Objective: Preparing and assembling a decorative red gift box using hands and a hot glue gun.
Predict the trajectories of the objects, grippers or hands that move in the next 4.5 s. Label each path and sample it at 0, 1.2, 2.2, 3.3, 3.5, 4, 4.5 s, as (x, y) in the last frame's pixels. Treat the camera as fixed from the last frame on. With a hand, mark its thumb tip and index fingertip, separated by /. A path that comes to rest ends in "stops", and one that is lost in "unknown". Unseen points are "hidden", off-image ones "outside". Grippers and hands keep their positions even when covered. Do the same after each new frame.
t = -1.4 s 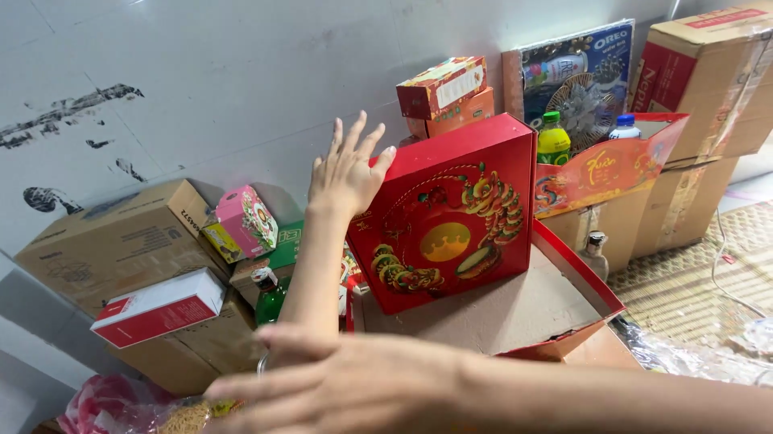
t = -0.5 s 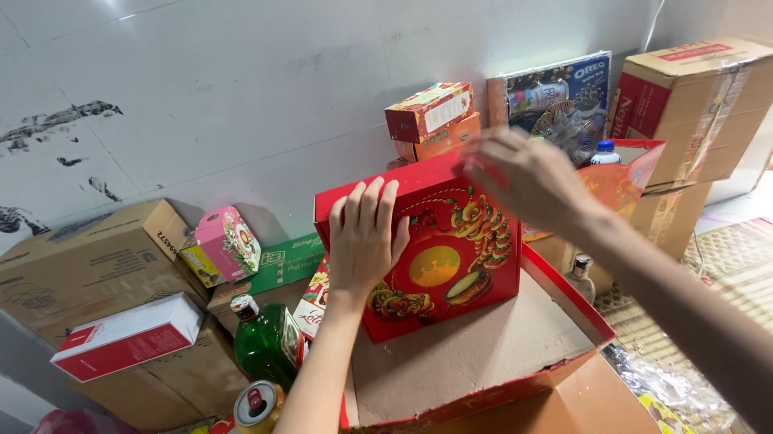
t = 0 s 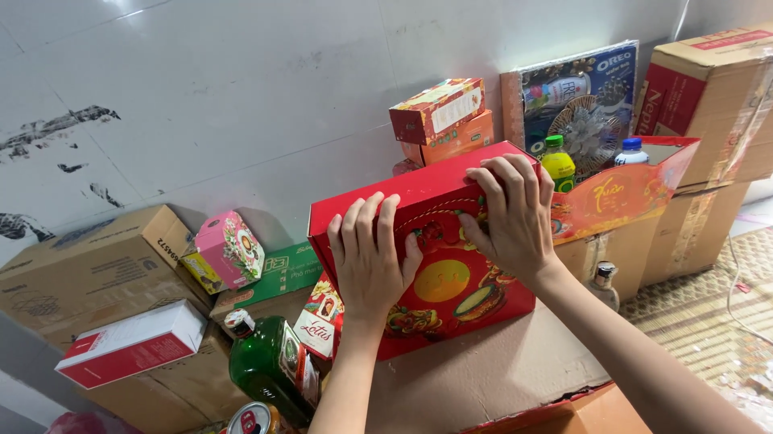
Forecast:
left hand: (412, 232)/(395, 193) (412, 271)/(410, 229) (402, 252)/(402, 213) (394, 267)/(351, 219) (347, 259)/(305, 226) (347, 249)/(337, 235) (349, 254)/(337, 246)
right hand: (457, 212)/(470, 163) (459, 221)/(473, 168) (443, 243)/(473, 173) (476, 236)/(496, 153) (478, 237)/(498, 156) (480, 239)/(504, 157) (550, 156)/(519, 167)

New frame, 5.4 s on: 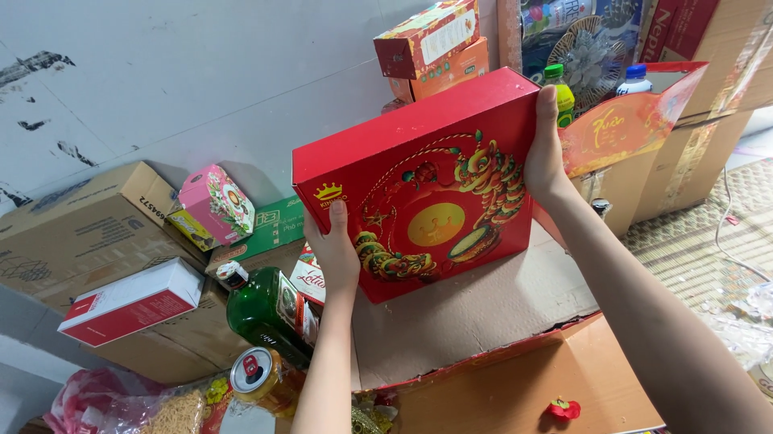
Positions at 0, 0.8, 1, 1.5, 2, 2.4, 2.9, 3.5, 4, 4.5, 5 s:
left hand: (335, 198)/(324, 185) (345, 216)/(320, 203) (342, 220)/(321, 203) (338, 222)/(323, 204) (339, 219)/(322, 203) (338, 221)/(322, 205) (339, 220)/(327, 204) (341, 221)/(330, 202) (342, 220)/(328, 202) (341, 218)/(329, 201) (337, 220)/(340, 209)
right hand: (553, 86)/(505, 98) (553, 87)/(506, 99) (551, 90)/(507, 96) (539, 131)/(506, 136) (534, 127)/(494, 151) (538, 133)/(502, 165) (540, 135)/(508, 168) (539, 136)/(508, 170) (539, 137)/(511, 171) (540, 129)/(507, 166) (457, 38)/outside

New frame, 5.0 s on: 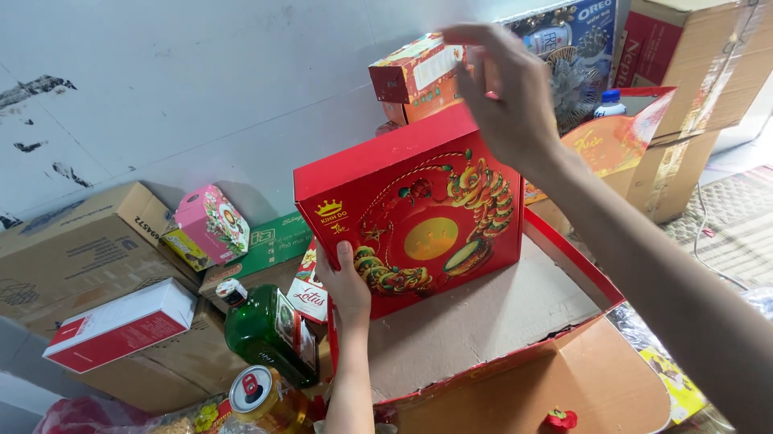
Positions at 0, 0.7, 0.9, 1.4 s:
right hand: (456, 74)/(443, 34) (379, 130)/(402, 142) (424, 113)/(456, 130) (386, 132)/(410, 139)

